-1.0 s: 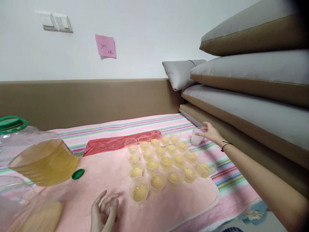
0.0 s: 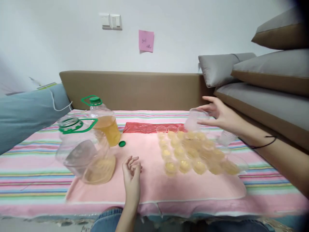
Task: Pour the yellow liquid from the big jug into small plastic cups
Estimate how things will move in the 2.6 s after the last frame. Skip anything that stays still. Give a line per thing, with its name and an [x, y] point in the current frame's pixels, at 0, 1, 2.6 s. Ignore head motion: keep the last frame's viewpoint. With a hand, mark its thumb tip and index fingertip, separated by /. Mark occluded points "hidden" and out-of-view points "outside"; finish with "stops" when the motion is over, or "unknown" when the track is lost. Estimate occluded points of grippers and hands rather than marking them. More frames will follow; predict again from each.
big open clear jug with green handle: [86, 153] [86, 153] [95, 152]
small clear plastic cup: [196, 121] [144, 171] [133, 165]
left hand: [138, 161]/[131, 157] [125, 181]/[123, 172] [64, 183]/[59, 179]
right hand: [197, 121]/[201, 99] [139, 177]/[144, 154] [79, 177]/[103, 142]

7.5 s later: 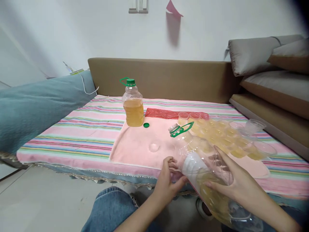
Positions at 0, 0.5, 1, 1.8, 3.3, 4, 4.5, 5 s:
big open clear jug with green handle: [211, 178] [206, 179] [208, 175] [205, 161] [195, 152] [194, 150] [193, 149] [191, 149]
left hand: [187, 177]/[176, 160] [190, 181]/[185, 166] [175, 170]/[163, 160] [157, 148]/[144, 136] [180, 160]/[179, 157] stops
right hand: [205, 176]/[213, 146] [202, 172]/[208, 145] [202, 167]/[207, 139] [201, 165]/[203, 136] [196, 160]/[200, 135] [200, 160]/[199, 134] [199, 161]/[198, 132] unknown

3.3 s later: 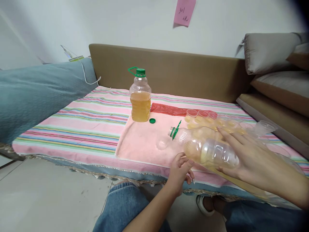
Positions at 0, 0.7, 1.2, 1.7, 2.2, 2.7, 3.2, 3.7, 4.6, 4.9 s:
big open clear jug with green handle: [212, 151] [210, 149] [209, 148] [208, 148] stops

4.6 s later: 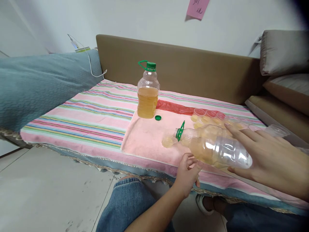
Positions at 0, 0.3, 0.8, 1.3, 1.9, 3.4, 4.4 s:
big open clear jug with green handle: [218, 147] [218, 147] [216, 147] [215, 146] [208, 81] [142, 115] [137, 111]
left hand: [204, 160]/[197, 158] [203, 160]/[197, 157] [201, 158]/[194, 156] [187, 149]/[186, 149] [133, 136]/[129, 135] [137, 137]/[131, 139] [174, 138]/[162, 126]
right hand: [225, 162]/[225, 126] [224, 163]/[226, 126] [220, 162]/[223, 126] [218, 156]/[222, 121] [204, 112]/[218, 72] [142, 130]/[146, 107] [191, 167]/[187, 166]

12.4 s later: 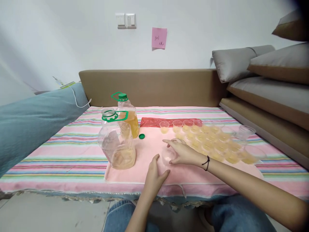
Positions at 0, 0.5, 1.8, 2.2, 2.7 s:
big open clear jug with green handle: [117, 142] [117, 142] [120, 142] [119, 144] [157, 161]
small clear plastic cup: [168, 156] [167, 156] hidden [161, 159] hidden
left hand: [167, 171]/[160, 156] [167, 171]/[158, 156] [110, 172]/[111, 166] [97, 177]/[94, 175] [112, 168]/[115, 164]
right hand: [172, 162]/[163, 142] [170, 161]/[163, 140] [120, 156]/[130, 130] [115, 158]/[128, 132] [155, 180]/[164, 143]

